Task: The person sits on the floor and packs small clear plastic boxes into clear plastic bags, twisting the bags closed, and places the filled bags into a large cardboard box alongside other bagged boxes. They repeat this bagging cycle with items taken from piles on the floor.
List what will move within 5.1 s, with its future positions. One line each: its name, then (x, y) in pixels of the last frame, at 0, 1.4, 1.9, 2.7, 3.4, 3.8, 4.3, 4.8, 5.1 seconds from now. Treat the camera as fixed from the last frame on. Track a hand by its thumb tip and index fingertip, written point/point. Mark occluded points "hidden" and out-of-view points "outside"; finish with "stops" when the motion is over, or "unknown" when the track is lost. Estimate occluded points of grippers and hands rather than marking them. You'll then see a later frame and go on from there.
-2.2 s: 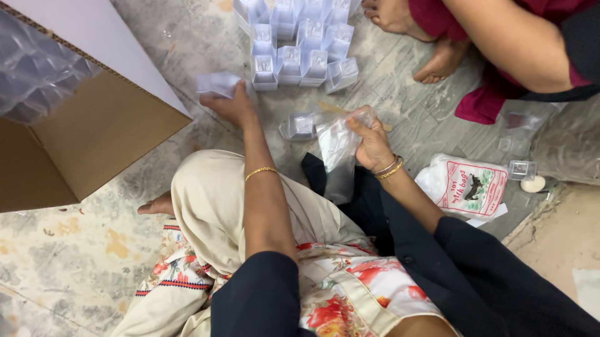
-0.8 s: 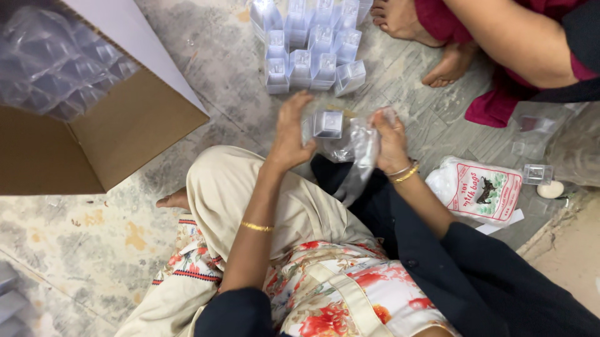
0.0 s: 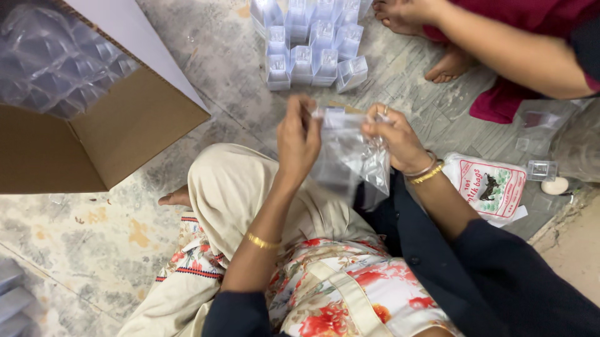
stack of clear plastic boxes: (331, 119) (226, 89) (74, 5) hidden hidden hidden hidden hidden hidden
stack of clear plastic boxes in a bag: hidden (255, 126) (132, 42) hidden hidden hidden hidden hidden hidden
stack of clear plastic boxes: (301, 66) hidden hidden (281, 66) (299, 95) (310, 112) (310, 112) (312, 115) (309, 117)
bunch of clear plastic bags: (376, 167) (326, 143) (326, 149) (319, 157) (341, 159) (353, 164) (355, 181) (371, 147) (344, 148)
clear plastic bag: (336, 154) (239, 99) (101, 20) hidden hidden hidden hidden hidden hidden
clear plastic bag: hidden hidden hidden hidden hidden hidden (325, 175) (312, 116) (305, 118)
left hand: (315, 122)/(310, 110) (279, 149)/(259, 112) (87, 34)/(101, 32) (284, 71)/(278, 53) (313, 100)/(313, 94) (350, 137)/(343, 130) (308, 132)/(304, 127) (293, 102)/(288, 101) (277, 82)/(250, 75)
right hand: (369, 128)/(374, 128) (334, 115)/(337, 121) (326, 129)/(329, 135) (337, 155)/(336, 147) (345, 135)/(350, 130) (354, 124)/(354, 125) (352, 127)/(359, 135) (323, 111)/(326, 110) (348, 120)/(354, 98)

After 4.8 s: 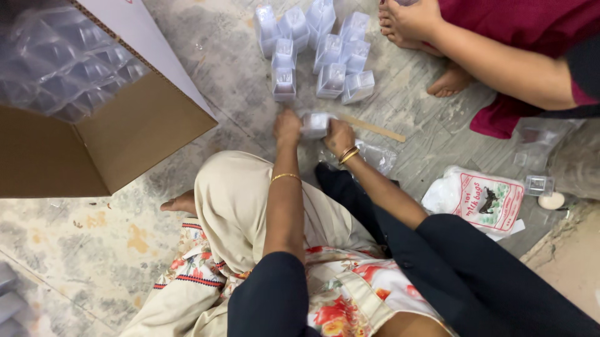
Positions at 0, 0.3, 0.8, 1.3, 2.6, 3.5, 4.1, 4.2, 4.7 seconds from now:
stack of clear plastic boxes: (316, 124) (314, 127) (314, 127) (314, 127) hidden hidden (336, 117) (342, 116) (320, 124)
stack of clear plastic boxes: (284, 83) (284, 83) (261, 86) (256, 80) (319, 123) (319, 123) (359, 111) (369, 114) (304, 104)
bunch of clear plastic bags: (373, 157) (347, 158) (361, 167) (370, 166) (367, 169) (354, 166) (345, 163) (348, 159) hidden
clear plastic bag: (316, 125) (310, 128) (310, 128) (310, 128) hidden hidden (336, 118) (342, 117) (320, 125)
clear plastic bag: hidden hidden hidden hidden (350, 145) (324, 138) (351, 112) (358, 113) (317, 105)
left hand: (297, 111)/(292, 110) (284, 92)/(257, 84) (276, 88)/(246, 81) (275, 82)/(244, 83) (362, 144)/(350, 133) (302, 113)/(297, 102) (331, 134)/(329, 101) (334, 135)/(332, 100) (330, 149)/(315, 114)
right hand: (326, 121)/(329, 120) (351, 130)/(358, 110) (358, 123)/(349, 117) (362, 130)/(370, 126) (368, 128)/(369, 137) (345, 114)/(350, 121) (339, 114)/(338, 105) (342, 116)/(343, 104) (349, 109)/(352, 114)

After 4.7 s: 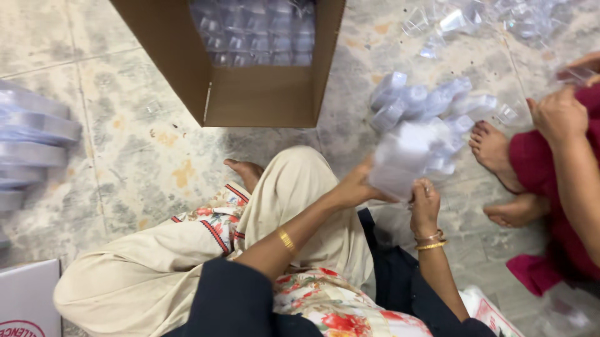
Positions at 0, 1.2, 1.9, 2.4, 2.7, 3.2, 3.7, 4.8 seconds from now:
bunch of clear plastic bags: hidden (390, 186) (392, 200) (397, 206) (402, 204) (401, 203) (398, 203) (383, 224)
left hand: (389, 199)/(395, 165) (389, 161)/(396, 140) (393, 186)/(392, 185) (400, 183)/(401, 176) (400, 185)/(400, 174) (408, 186)/(404, 185) (403, 179)/(393, 184) (399, 186)/(397, 186)
right hand: (414, 182)/(413, 187) (398, 180)/(398, 182) (407, 192)/(414, 186) (422, 190)/(432, 187) (421, 190)/(431, 194) (414, 190)/(423, 190) (409, 192)/(425, 191) (408, 192)/(412, 191)

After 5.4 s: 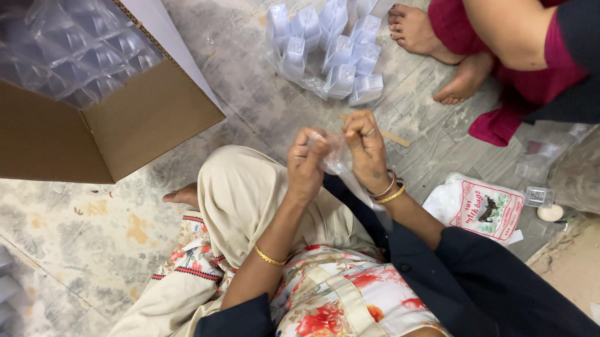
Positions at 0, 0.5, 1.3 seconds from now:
stack of clear plastic boxes: (367, 89) (367, 89) (356, 123)
bunch of clear plastic bags: (345, 170) (376, 129) (361, 124)
left hand: (327, 141)/(326, 142) (360, 136)/(362, 133) (331, 114)/(325, 110)
right hand: (349, 131)/(349, 135) (389, 106)/(396, 96) (357, 124)/(361, 112)

